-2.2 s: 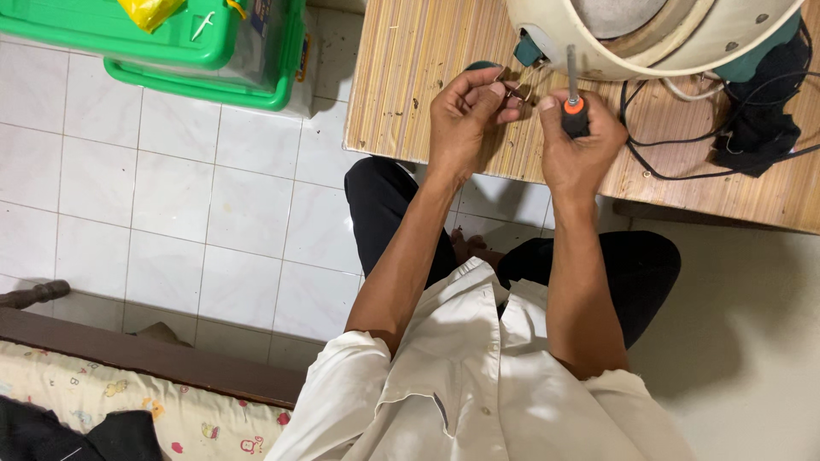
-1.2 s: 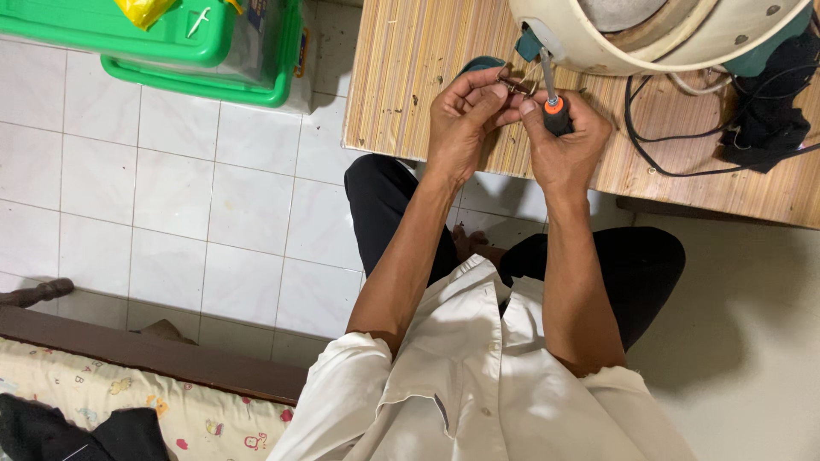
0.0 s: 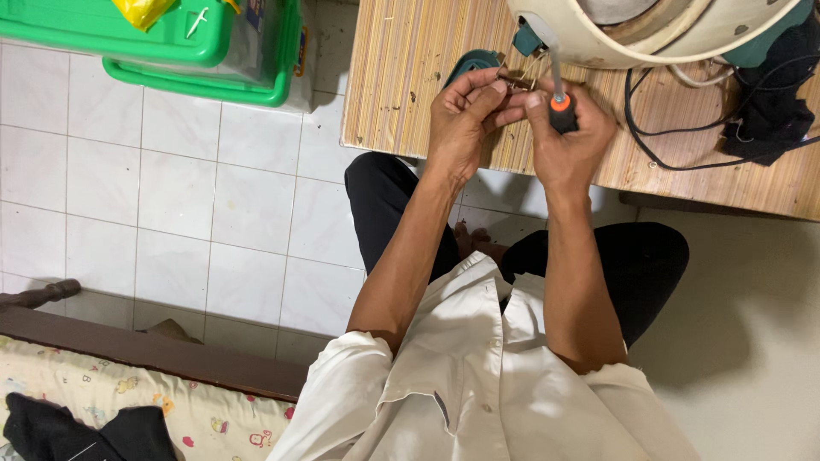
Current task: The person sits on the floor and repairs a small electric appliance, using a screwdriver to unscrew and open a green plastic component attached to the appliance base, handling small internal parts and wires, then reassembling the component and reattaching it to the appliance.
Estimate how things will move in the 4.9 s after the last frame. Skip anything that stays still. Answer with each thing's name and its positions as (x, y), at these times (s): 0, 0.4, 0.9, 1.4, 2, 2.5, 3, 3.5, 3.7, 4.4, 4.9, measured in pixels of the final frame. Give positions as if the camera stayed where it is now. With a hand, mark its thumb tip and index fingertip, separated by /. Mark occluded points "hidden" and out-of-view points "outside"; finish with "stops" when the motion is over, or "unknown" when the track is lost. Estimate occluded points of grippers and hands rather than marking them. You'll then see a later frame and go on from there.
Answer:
black and orange screwdriver: (560, 97) (558, 87) (533, 101) (543, 95) (549, 93) (553, 92) (562, 89) (580, 82) (584, 83) (582, 83) (575, 83)
small brown wired circuit board: (516, 81) (515, 81) (507, 83) (510, 82) (512, 80) (515, 80) (521, 78) (528, 74) (531, 71) (532, 74) (525, 74)
left hand: (499, 86)/(505, 75) (498, 87)/(504, 75) (501, 88)/(500, 77) (498, 95)/(493, 62) (498, 100)/(490, 65) (503, 96)/(495, 69) (493, 104)/(497, 85) (429, 90)/(487, 70) (414, 96)/(481, 75) (482, 124)/(483, 79) (448, 55)/outside

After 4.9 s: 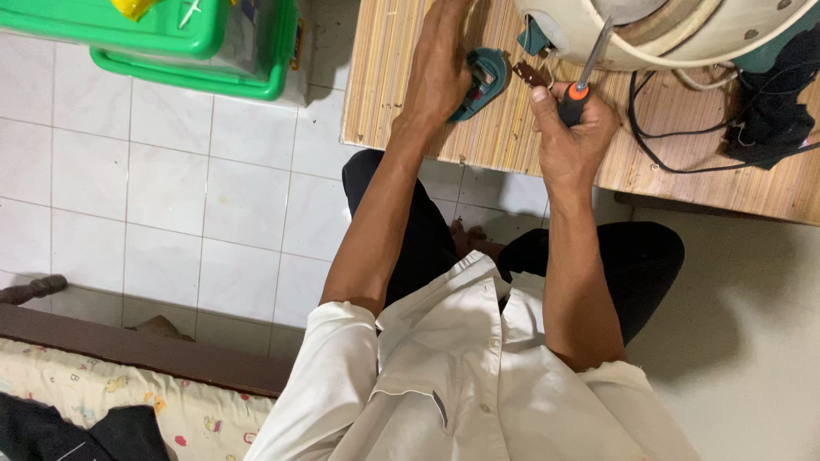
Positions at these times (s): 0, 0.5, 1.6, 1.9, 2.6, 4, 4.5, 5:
black and orange screwdriver: (582, 85) (589, 87) (611, 109) (610, 114) (616, 109) (611, 109) (612, 109) (650, 120)
small brown wired circuit board: (530, 74) (535, 73) (542, 90) (541, 92) (541, 96) (538, 96) stops
left hand: (452, 53)/outside (471, 60)/(478, 28) (518, 91)/(526, 83) (518, 90)/(526, 89) (520, 95)/(528, 97) (515, 102)/(523, 90) (508, 97)/(523, 90) (506, 96)/(520, 92)
right hand: (538, 89)/(545, 95) (538, 91)/(542, 97) (551, 111)/(556, 112) (549, 115)/(554, 112) (558, 106)/(562, 103) (553, 107)/(556, 107) (553, 106)/(557, 108) (605, 132)/(608, 99)

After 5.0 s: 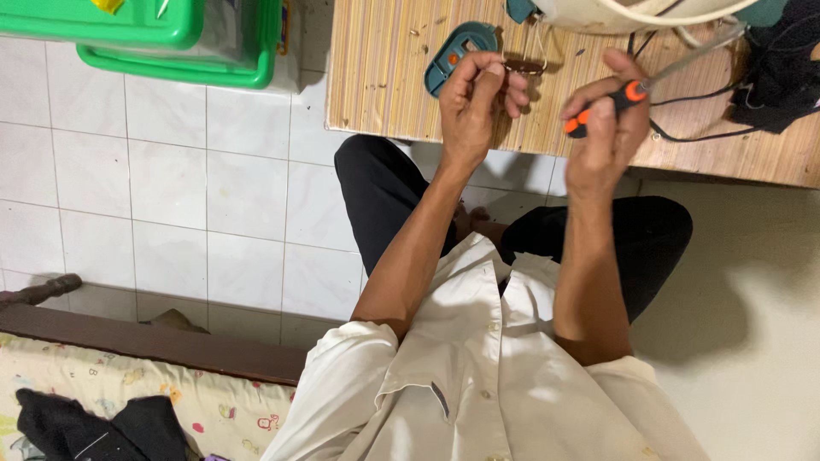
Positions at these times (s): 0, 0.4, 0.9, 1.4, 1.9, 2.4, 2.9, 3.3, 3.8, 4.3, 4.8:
black and orange screwdriver: (643, 86) (627, 111) (617, 81) (613, 84) (627, 95) stops
green oval plastic cover: (457, 54) (457, 54) (457, 54) (457, 54) (457, 54) (457, 54) (465, 61) (467, 63) (498, 74) (507, 78) (509, 71)
small brown wired circuit board: (523, 65) (525, 66) (528, 66) (524, 61) (519, 67) (524, 68) (539, 64) (534, 66) (526, 68) (522, 70) (515, 72)
left hand: (493, 69)/(507, 64) (506, 70)/(510, 64) (508, 75)/(512, 63) (503, 71)/(508, 61) (489, 64)/(505, 65) (495, 64)/(512, 55) (438, 86)/(430, 68) (470, 101)/(430, 55) (503, 110)/(470, 66) (515, 110)/(484, 65) (517, 106)/(489, 60)
right hand: (596, 102)/(599, 66) (625, 141)/(644, 117) (614, 117)/(637, 92) (595, 108)/(629, 77) (540, 66)/(539, 61) (540, 79)/(544, 71) (558, 73)/(561, 70) (552, 75)/(555, 70) (544, 79)/(549, 73) (537, 81)/(541, 77) (529, 84)/(534, 79)

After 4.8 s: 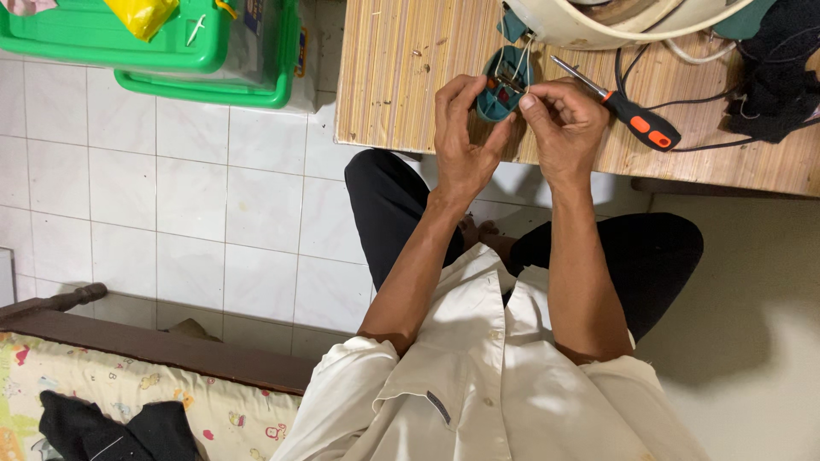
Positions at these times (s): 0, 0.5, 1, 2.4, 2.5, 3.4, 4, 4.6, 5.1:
green oval plastic cover: (504, 86) (508, 82) (503, 77) (512, 77) (513, 76) (494, 72) (487, 66) (483, 59) (475, 64)
small brown wired circuit board: (510, 87) (515, 87) (516, 85) hidden hidden (504, 71) (497, 61) (493, 56) (487, 64)
left hand: (512, 118)/(483, 75) (523, 112)/(498, 63) (520, 109)/(492, 50) (533, 109)/(511, 42) (535, 110)/(512, 40) (492, 93)/(496, 44) (498, 90)/(488, 38) (491, 83)/(478, 31) (476, 72)/(468, 37)
right hand: (524, 98)/(528, 93) (531, 98)/(532, 93) (528, 97)/(527, 92) (533, 104)/(534, 93) (531, 106)/(536, 97) (507, 96)/(514, 83) (502, 96)/(511, 63) (494, 99)/(487, 61) (505, 106)/(499, 67)

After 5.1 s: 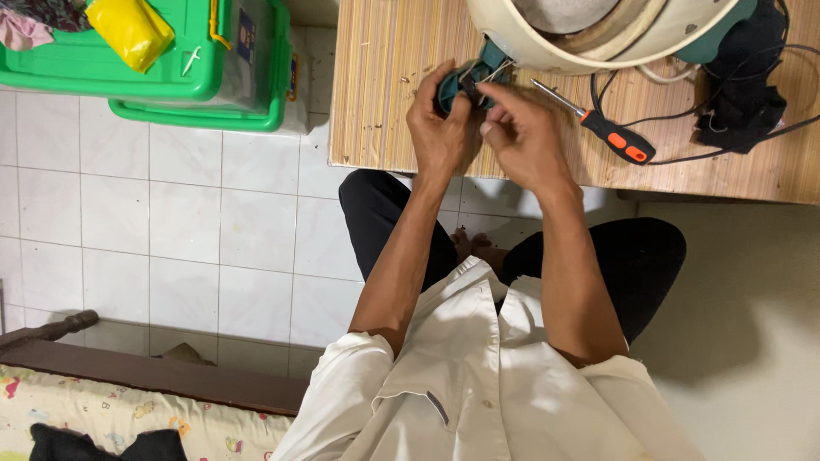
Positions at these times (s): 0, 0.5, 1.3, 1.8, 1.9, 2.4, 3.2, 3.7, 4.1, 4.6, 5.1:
green oval plastic cover: (460, 88) (453, 86) (456, 89) (458, 90) (457, 91) (456, 92) (450, 94) (451, 93) (450, 94) (454, 95) (464, 109)
left hand: (461, 96)/(453, 64) (448, 94)/(436, 63) (449, 101)/(441, 64) (466, 106)/(451, 64) (471, 103)/(458, 76) (472, 95)/(466, 92) (461, 92)/(467, 95) (461, 92)/(468, 93) (465, 93)/(466, 94) (467, 97)/(469, 102) (441, 96)/(442, 69)
right hand: (490, 127)/(483, 92) (517, 117)/(518, 113) (502, 114)/(503, 109) (483, 102)/(483, 94) (483, 98)/(483, 91) (483, 97)/(484, 87) (470, 94)/(472, 88) (471, 91)/(473, 85) (472, 92)/(472, 84) (470, 107)/(473, 89) (472, 99)/(475, 82)

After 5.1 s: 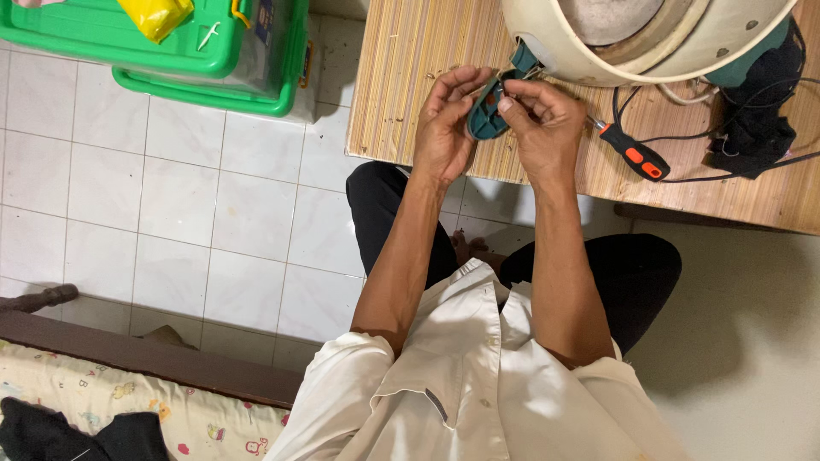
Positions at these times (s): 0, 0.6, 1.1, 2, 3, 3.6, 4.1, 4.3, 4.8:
left hand: (468, 96)/(472, 69) (478, 93)/(479, 65) (463, 76)/(485, 56) (468, 73)/(489, 56) (472, 79)/(492, 61) (471, 82)/(490, 62) (473, 78)/(491, 60) stops

